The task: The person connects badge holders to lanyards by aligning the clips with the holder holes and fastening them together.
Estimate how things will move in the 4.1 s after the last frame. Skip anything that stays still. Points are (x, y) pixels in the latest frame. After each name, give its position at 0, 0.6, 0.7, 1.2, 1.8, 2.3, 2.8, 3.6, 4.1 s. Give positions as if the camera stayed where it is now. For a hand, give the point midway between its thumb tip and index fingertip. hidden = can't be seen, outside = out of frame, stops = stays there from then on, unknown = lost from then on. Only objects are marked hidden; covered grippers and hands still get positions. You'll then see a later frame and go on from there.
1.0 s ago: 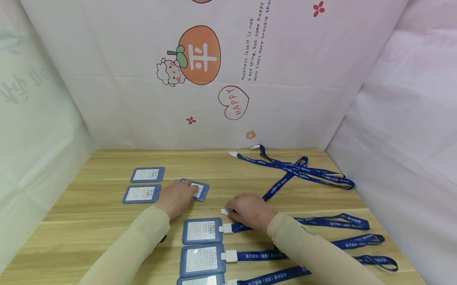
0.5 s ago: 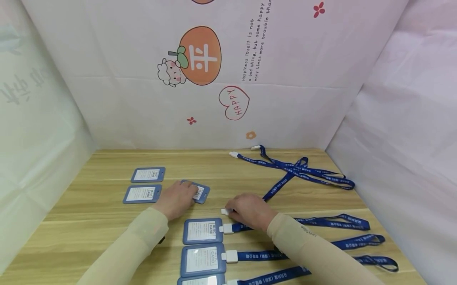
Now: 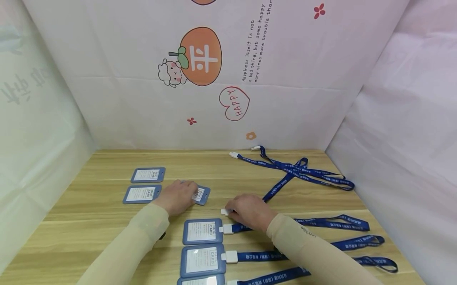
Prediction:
blue badge holder: (195, 193) (198, 200) (198, 201) (199, 202) (200, 204) (201, 207) (203, 209) stops
left hand: (200, 196) (201, 200) (201, 200) (201, 204) (204, 206) (206, 210) (207, 210) stops

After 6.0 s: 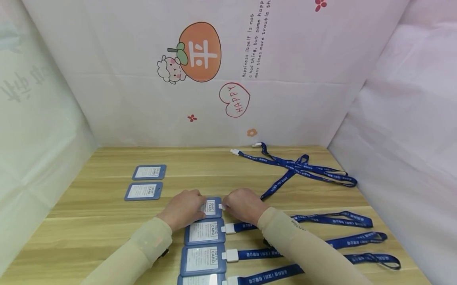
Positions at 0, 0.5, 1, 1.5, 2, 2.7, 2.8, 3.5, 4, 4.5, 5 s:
blue lanyard with white clip: (275, 187) (275, 187) (276, 187) (277, 186) (281, 189) (289, 198) stops
right hand: (228, 207) (229, 207) (232, 207) (247, 208) (260, 207) (279, 204) (282, 204) (299, 203) (310, 203) (319, 203) (328, 203)

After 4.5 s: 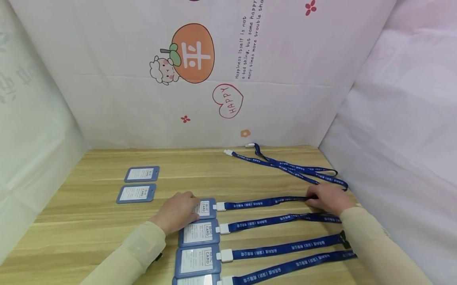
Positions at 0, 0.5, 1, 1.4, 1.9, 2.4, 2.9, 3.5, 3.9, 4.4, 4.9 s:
right hand: (311, 202) (319, 202) (323, 202) (322, 201) (314, 196) (287, 185) (260, 173) (241, 160) (238, 155) (239, 157) (239, 159)

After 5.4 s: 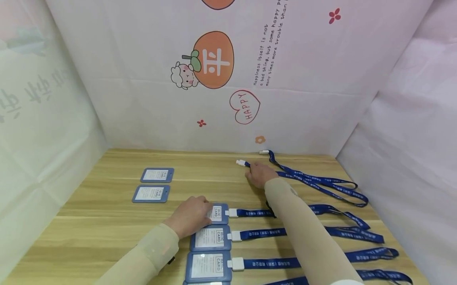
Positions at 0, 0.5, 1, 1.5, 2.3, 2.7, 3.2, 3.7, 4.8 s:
blue lanyard with white clip: (297, 177) (296, 179) (296, 180) (296, 181) (298, 184) (299, 185) stops
right hand: (253, 170) (254, 175) (249, 174) (248, 178) (250, 186) (250, 187) (250, 188) (247, 189) (245, 195)

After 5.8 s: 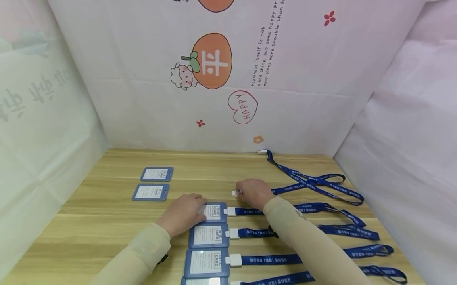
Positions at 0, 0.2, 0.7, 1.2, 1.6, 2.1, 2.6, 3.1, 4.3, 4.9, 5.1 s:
blue badge holder: (151, 192) (151, 192) (151, 192) (151, 193) (153, 193) (161, 195) (165, 195) (168, 195) (175, 194) (180, 194) (182, 193)
left hand: (210, 209) (203, 205) (177, 197) (161, 198) (161, 201) (168, 203) (172, 203) (174, 200) (179, 199) (183, 199) (185, 198)

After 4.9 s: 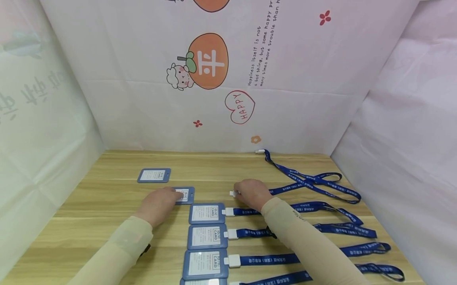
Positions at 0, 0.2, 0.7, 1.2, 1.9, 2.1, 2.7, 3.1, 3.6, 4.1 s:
blue badge holder: (178, 196) (179, 195) (183, 195) (187, 195) (192, 194) (194, 194) (198, 194) (201, 194) (205, 194) (208, 194)
left hand: (181, 200) (183, 200) (186, 199) (191, 199) (197, 199) (199, 199) (203, 199) (206, 200) (210, 200) (213, 201)

